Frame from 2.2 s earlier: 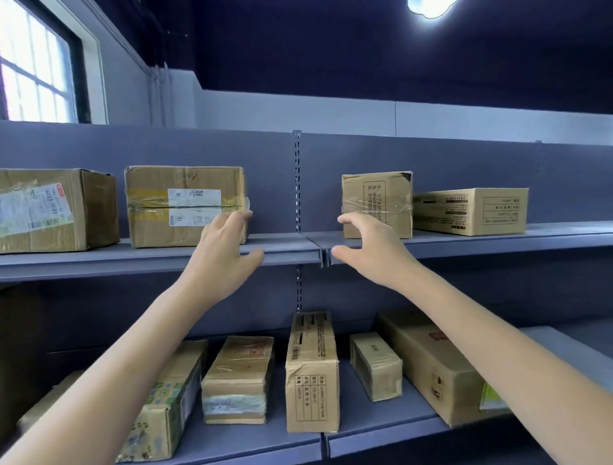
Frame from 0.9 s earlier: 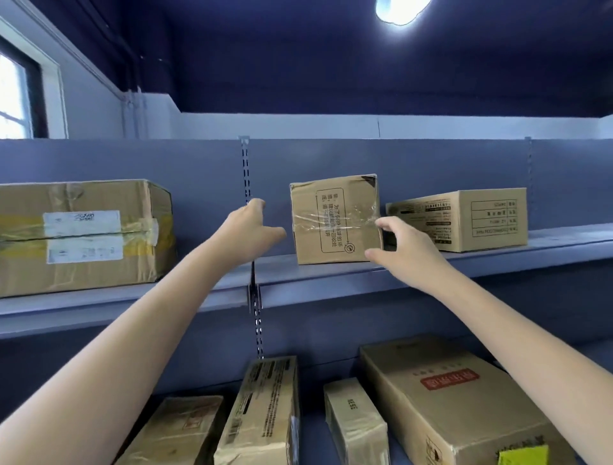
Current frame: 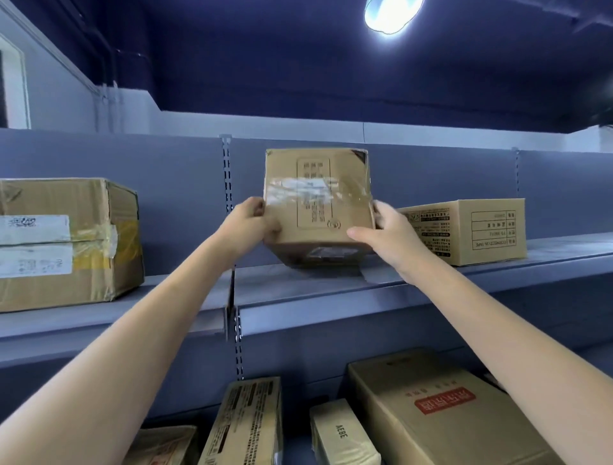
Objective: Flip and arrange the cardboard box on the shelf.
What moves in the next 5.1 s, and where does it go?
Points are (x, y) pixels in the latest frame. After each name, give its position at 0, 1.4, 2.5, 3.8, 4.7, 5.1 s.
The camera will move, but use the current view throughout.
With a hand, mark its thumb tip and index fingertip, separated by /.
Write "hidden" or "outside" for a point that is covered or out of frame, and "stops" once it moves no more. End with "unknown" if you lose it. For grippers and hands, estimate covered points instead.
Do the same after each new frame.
cardboard box with red print and white label: (318, 203) (303, 228) (277, 228) (239, 238) (225, 232) (225, 232)
left hand: (276, 223)/(278, 209) (334, 193)/(332, 149) (246, 230)/(195, 175) (200, 233)/(188, 183) (346, 271)/(331, 220) (395, 315)/(377, 255)
right hand: (343, 231)/(356, 204) (368, 232)/(389, 201) (308, 205)/(323, 155) (279, 213)/(283, 178) (400, 277)/(394, 247) (481, 316)/(469, 278)

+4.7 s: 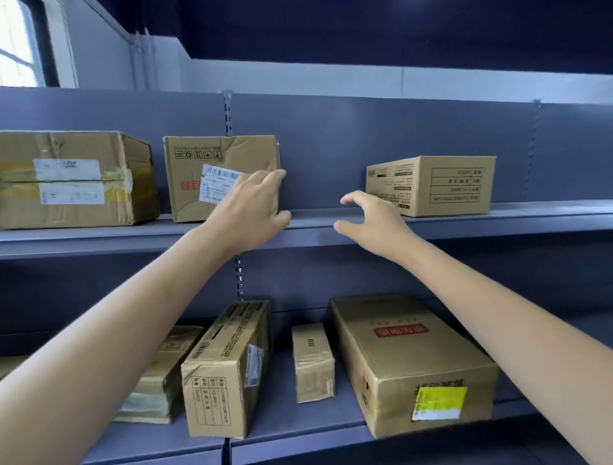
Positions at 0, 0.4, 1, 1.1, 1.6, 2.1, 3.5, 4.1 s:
cardboard box with black handwriting: (431, 185) (431, 185) (431, 185) (431, 185) (431, 185) (439, 181) (420, 167) (411, 172)
left hand: (284, 209)/(280, 169) (313, 242)/(310, 198) (369, 211)/(359, 162) (392, 209)/(382, 165) (429, 198)/(414, 191) (420, 196)/(407, 200) (490, 134)/(490, 102) (387, 172)/(328, 157)
right hand: (335, 218)/(339, 195) (384, 248)/(387, 220) (443, 228)/(443, 199) (461, 217)/(458, 189) (517, 185)/(509, 170) (475, 190)/(475, 182) (484, 199)/(478, 170) (476, 187)/(474, 166)

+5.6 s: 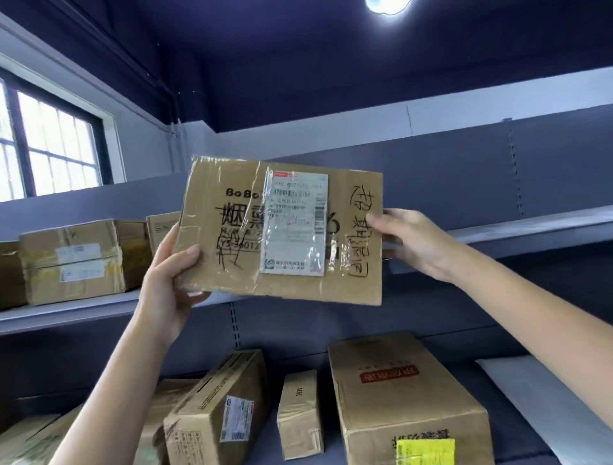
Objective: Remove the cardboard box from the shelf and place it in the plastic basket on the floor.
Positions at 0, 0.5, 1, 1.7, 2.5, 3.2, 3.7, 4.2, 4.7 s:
cardboard box with black handwriting: (283, 231) (254, 320) (294, 456) outside outside outside outside outside outside
left hand: (200, 256)/(204, 223) (143, 308)/(169, 282) (183, 453)/(193, 437) outside outside outside outside outside outside
right hand: (363, 217)/(352, 220) (360, 318)/(345, 310) outside outside outside outside outside outside outside

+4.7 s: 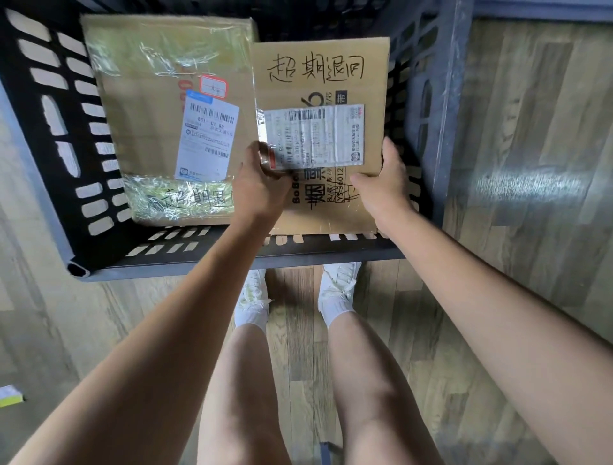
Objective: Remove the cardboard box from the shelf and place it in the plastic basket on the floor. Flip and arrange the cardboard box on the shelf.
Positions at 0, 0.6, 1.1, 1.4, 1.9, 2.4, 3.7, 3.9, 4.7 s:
cardboard box with black handwriting: (321, 136) (316, 136) (317, 133) (316, 133) (317, 152) (317, 152) hidden hidden hidden
left hand: (286, 176)/(273, 152) (284, 174)/(277, 151) (284, 163)/(281, 140) (286, 166)/(283, 133) (248, 153)/(237, 77) unknown
right hand: (354, 176)/(382, 136) (345, 174)/(376, 134) (341, 180)/(371, 139) (336, 181)/(354, 130) (316, 151)/(345, 31) unknown

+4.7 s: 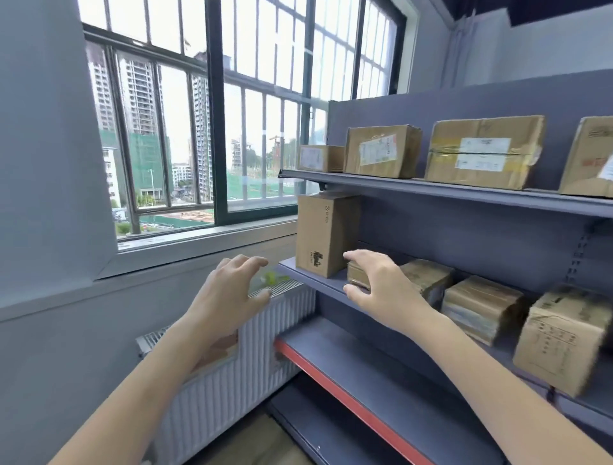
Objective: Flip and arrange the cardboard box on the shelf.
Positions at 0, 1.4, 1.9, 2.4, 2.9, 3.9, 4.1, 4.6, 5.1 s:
large PICO cardboard box: (327, 233) (327, 233) (327, 233) (327, 233) (322, 235) (309, 228) (306, 227) (303, 226) (310, 244)
left hand: (270, 287)/(267, 257) (273, 225)/(276, 214) (285, 221)/(290, 212) (299, 208)/(300, 198) (302, 228)/(305, 223) (292, 203)/(291, 195) (287, 201)/(288, 193) (283, 194)/(284, 204) (282, 227)/(283, 233)
right hand: (344, 282)/(341, 250) (300, 219)/(302, 210) (305, 211)/(309, 203) (326, 211)/(330, 197) (323, 208)/(330, 197) (320, 236)/(331, 232) (315, 237)/(333, 247) (324, 238)/(327, 239) (326, 241)/(340, 241)

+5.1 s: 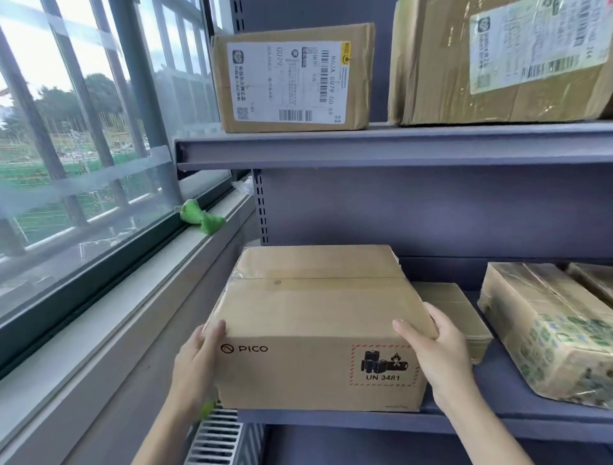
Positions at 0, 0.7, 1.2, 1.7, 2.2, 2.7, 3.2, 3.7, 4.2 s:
large PICO cardboard box: (321, 328) (320, 325) (306, 330) (330, 332) (350, 338) (328, 334) (320, 320) (314, 317) (314, 317)
left hand: (224, 318)/(231, 328) (341, 359)/(328, 322) (327, 352)/(302, 319) (311, 375)/(282, 328) (338, 402)/(282, 319) (251, 364)/(249, 319) (266, 335)/(249, 300) (310, 339)/(304, 296) (419, 367)/(425, 330)
right hand: (392, 319)/(408, 298) (385, 264)/(389, 252) (383, 264)/(386, 255) (413, 289)/(428, 279) (422, 318)/(450, 308) (387, 373)/(415, 322) (372, 352)/(395, 305) (406, 369)/(426, 327) (550, 442)/(577, 410)

